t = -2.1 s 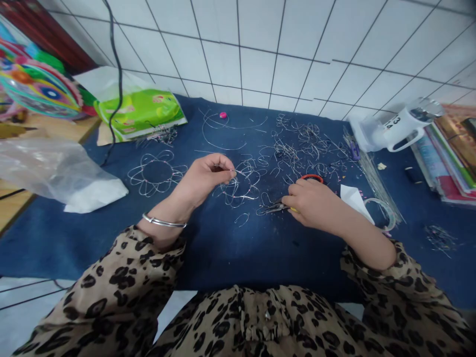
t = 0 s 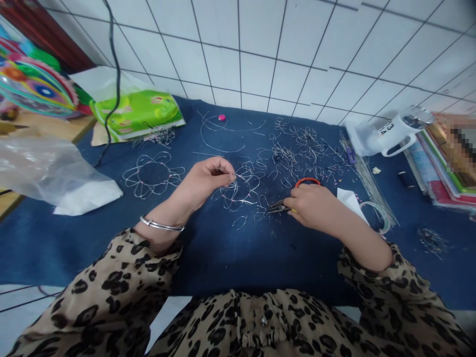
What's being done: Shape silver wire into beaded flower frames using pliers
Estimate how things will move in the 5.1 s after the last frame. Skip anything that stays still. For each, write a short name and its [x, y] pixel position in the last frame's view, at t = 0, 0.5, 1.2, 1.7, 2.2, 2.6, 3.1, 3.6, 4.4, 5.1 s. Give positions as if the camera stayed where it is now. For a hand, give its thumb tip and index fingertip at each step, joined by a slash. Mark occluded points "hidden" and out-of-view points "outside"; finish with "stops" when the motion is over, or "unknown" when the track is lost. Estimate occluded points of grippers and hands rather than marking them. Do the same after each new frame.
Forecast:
yellow-handled pliers: [283, 207] [285, 207] [283, 208] [294, 206] [293, 181] [282, 166] [277, 165] [276, 178] [269, 183] [272, 185]
silver wire flower frame: [240, 186] [240, 186] [240, 188] [240, 190] [248, 193] [250, 194] [249, 197] [250, 196] stops
left hand: [236, 177]/[233, 175] [236, 177]/[234, 175] [235, 178]/[233, 176] [237, 179]/[235, 178] [241, 184]/[240, 179] [242, 187]/[242, 184] [242, 188]/[243, 186] [240, 185]/[239, 186] [238, 185]/[241, 179] [239, 186]/[246, 184]
right hand: [291, 211]/[290, 207] [289, 212]/[291, 210] [285, 216]/[292, 219] [294, 215]/[302, 215] [297, 189]/[300, 187] [290, 170]/[298, 172] [303, 156]/[292, 164] [292, 181]/[298, 186] [309, 192]/[291, 192] [305, 191]/[293, 192]

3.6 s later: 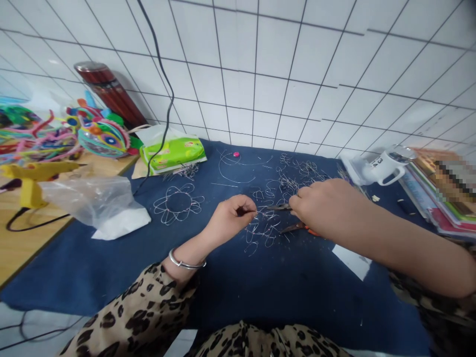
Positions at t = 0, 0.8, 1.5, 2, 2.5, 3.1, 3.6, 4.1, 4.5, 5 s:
yellow-handled pliers: [286, 207] [280, 212] [282, 213] [286, 206] [286, 205] [281, 213] [278, 214] stops
right hand: [300, 210]/[304, 214] [314, 220]/[299, 220] [311, 219]/[300, 220] [293, 211]/[299, 211] [287, 210]/[292, 209] [288, 217]/[290, 213] [283, 217]/[282, 214] [280, 216]/[277, 214] [280, 217]/[277, 214] [277, 219]/[275, 216]

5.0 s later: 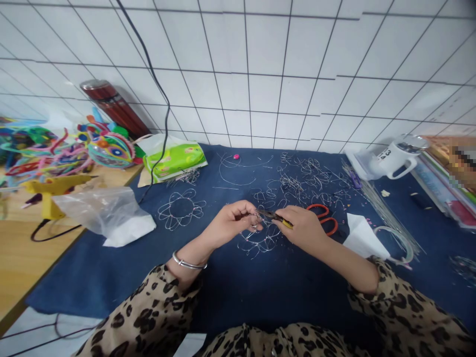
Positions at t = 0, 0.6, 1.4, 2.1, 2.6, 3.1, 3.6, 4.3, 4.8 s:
yellow-handled pliers: [275, 217] [276, 217] [277, 214] [291, 208] [289, 211] [283, 212] [281, 215] [277, 215] [276, 217]
right hand: [276, 220]/[275, 218] [275, 222]/[273, 221] [277, 219]/[277, 216] [291, 215]/[289, 208] [290, 215]/[288, 211] [282, 216]/[281, 212] [285, 218]/[283, 213] stops

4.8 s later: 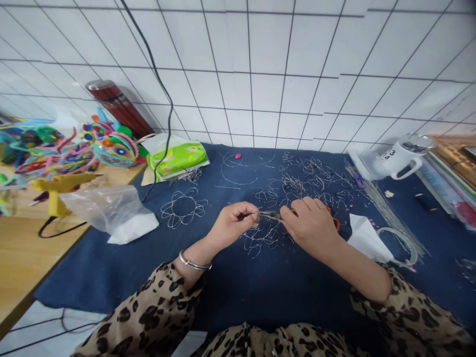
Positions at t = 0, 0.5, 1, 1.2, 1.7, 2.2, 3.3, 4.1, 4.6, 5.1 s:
yellow-handled pliers: [277, 216] [276, 217] [277, 218] [277, 218] [276, 218] [277, 216] [277, 218] [288, 213] [296, 213] [290, 218]
right hand: [287, 217]/[285, 212] [287, 218]/[288, 219] [284, 220]/[289, 222] [284, 221]/[289, 222] [282, 220]/[289, 222] [285, 219]/[290, 220] [280, 222]/[288, 222] [288, 219]/[293, 217] [295, 218]/[298, 219] [289, 224]/[294, 223]

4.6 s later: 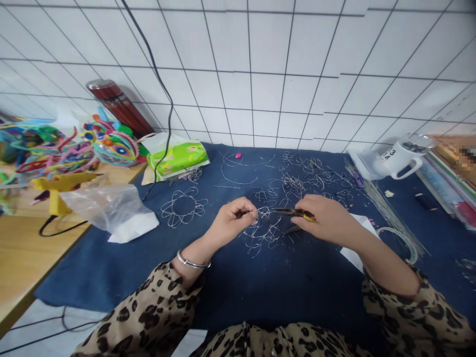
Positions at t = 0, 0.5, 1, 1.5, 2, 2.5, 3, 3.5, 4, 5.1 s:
yellow-handled pliers: [296, 212] [291, 218] [289, 214] [286, 215] [285, 216] [283, 218] [283, 216] [283, 217] [282, 217] [283, 210]
silver wire flower frame: [263, 227] [265, 227] [266, 228] [265, 229] [265, 231] [264, 231] [264, 231] [264, 231] [264, 231] [266, 240]
left hand: [257, 214]/[254, 217] [256, 215]/[256, 217] [258, 216]/[258, 218] [260, 218]/[258, 212] [259, 218]/[256, 215] [259, 222]/[254, 219] [261, 223]/[259, 218] [262, 220]/[257, 214] [260, 218]/[263, 213] [262, 215]/[266, 220]
right hand: [295, 218]/[298, 219] [289, 223]/[294, 222] [288, 220]/[291, 217] [286, 220]/[291, 218] [284, 221]/[289, 219] [282, 223]/[286, 221] [281, 223]/[285, 221] [280, 223]/[284, 222] [280, 224]/[283, 222] [274, 228]/[274, 213]

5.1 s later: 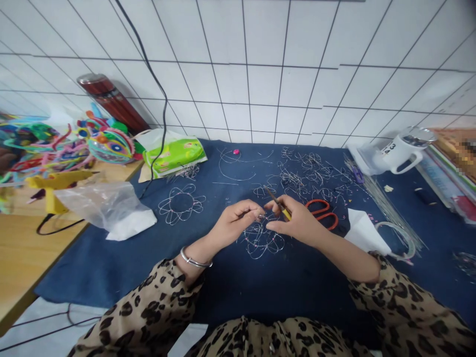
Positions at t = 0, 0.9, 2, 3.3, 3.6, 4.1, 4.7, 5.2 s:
silver wire flower frame: [263, 236] [264, 235] [265, 230] [267, 225] [266, 225] [266, 228] [264, 232] [268, 236]
right hand: [271, 224]/[272, 209] [273, 217]/[271, 217] [275, 210]/[276, 212] [279, 212]/[279, 215] [277, 212]/[277, 215] [278, 207]/[277, 208] [273, 212]/[273, 212] [272, 214]/[275, 208]

